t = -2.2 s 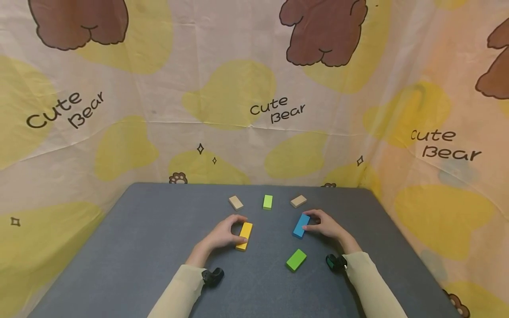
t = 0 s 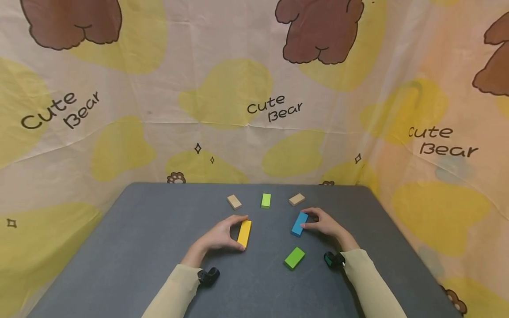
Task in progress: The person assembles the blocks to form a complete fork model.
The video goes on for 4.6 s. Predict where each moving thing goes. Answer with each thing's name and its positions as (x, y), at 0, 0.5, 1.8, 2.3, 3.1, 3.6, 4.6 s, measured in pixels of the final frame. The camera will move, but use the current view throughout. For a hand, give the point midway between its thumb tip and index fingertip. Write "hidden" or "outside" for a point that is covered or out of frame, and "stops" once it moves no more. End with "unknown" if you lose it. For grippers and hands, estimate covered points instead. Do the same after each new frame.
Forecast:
long yellow block: (244, 235) (249, 235) (263, 237) (267, 240) (270, 243) (269, 245) (269, 247)
left hand: (243, 233) (248, 234) (263, 237) (267, 239) (271, 242) (271, 245) (271, 247)

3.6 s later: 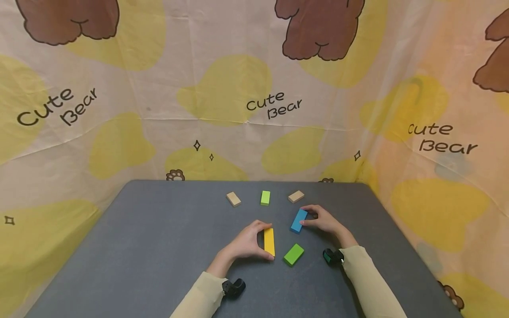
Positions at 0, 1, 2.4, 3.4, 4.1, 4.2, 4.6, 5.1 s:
left hand: (270, 242) (270, 244) (268, 242) (270, 253) (270, 253) unknown

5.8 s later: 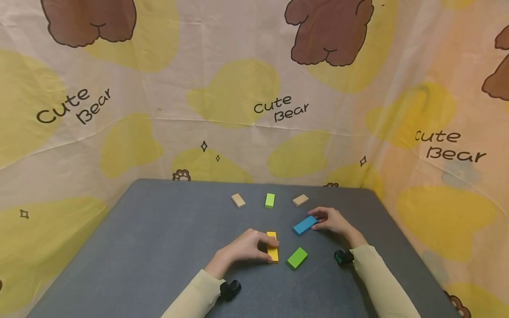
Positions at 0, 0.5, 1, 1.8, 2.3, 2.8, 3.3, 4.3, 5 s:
long blue block: (305, 225) (305, 225) (305, 225) (305, 225) (305, 225) (303, 221) (298, 218) (287, 217) (280, 219)
right hand: (308, 221) (308, 222) (308, 222) (309, 223) (310, 222) (307, 221) (302, 219) (292, 217) (285, 218)

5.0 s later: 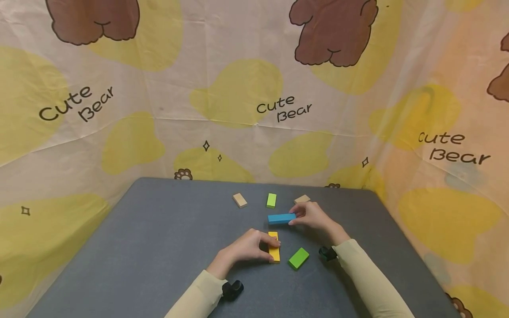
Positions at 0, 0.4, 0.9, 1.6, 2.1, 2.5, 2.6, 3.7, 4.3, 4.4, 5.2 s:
long blue block: (282, 219) (278, 222) (275, 225) (274, 227) stops
right hand: (287, 219) (283, 222) (279, 226) (278, 228) (278, 229) (278, 230) (279, 230) (279, 230) (286, 228) (288, 229) (297, 247)

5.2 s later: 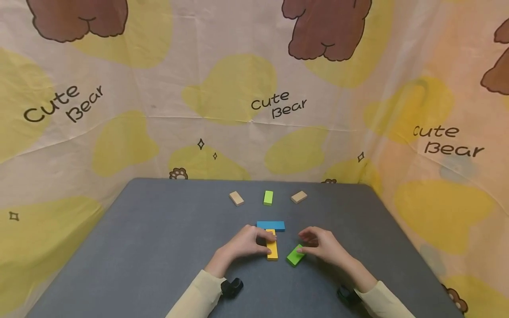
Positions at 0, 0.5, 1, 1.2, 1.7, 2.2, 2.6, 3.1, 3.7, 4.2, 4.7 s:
right hand: (295, 244) (296, 253) (295, 254) (294, 255) (291, 259) stops

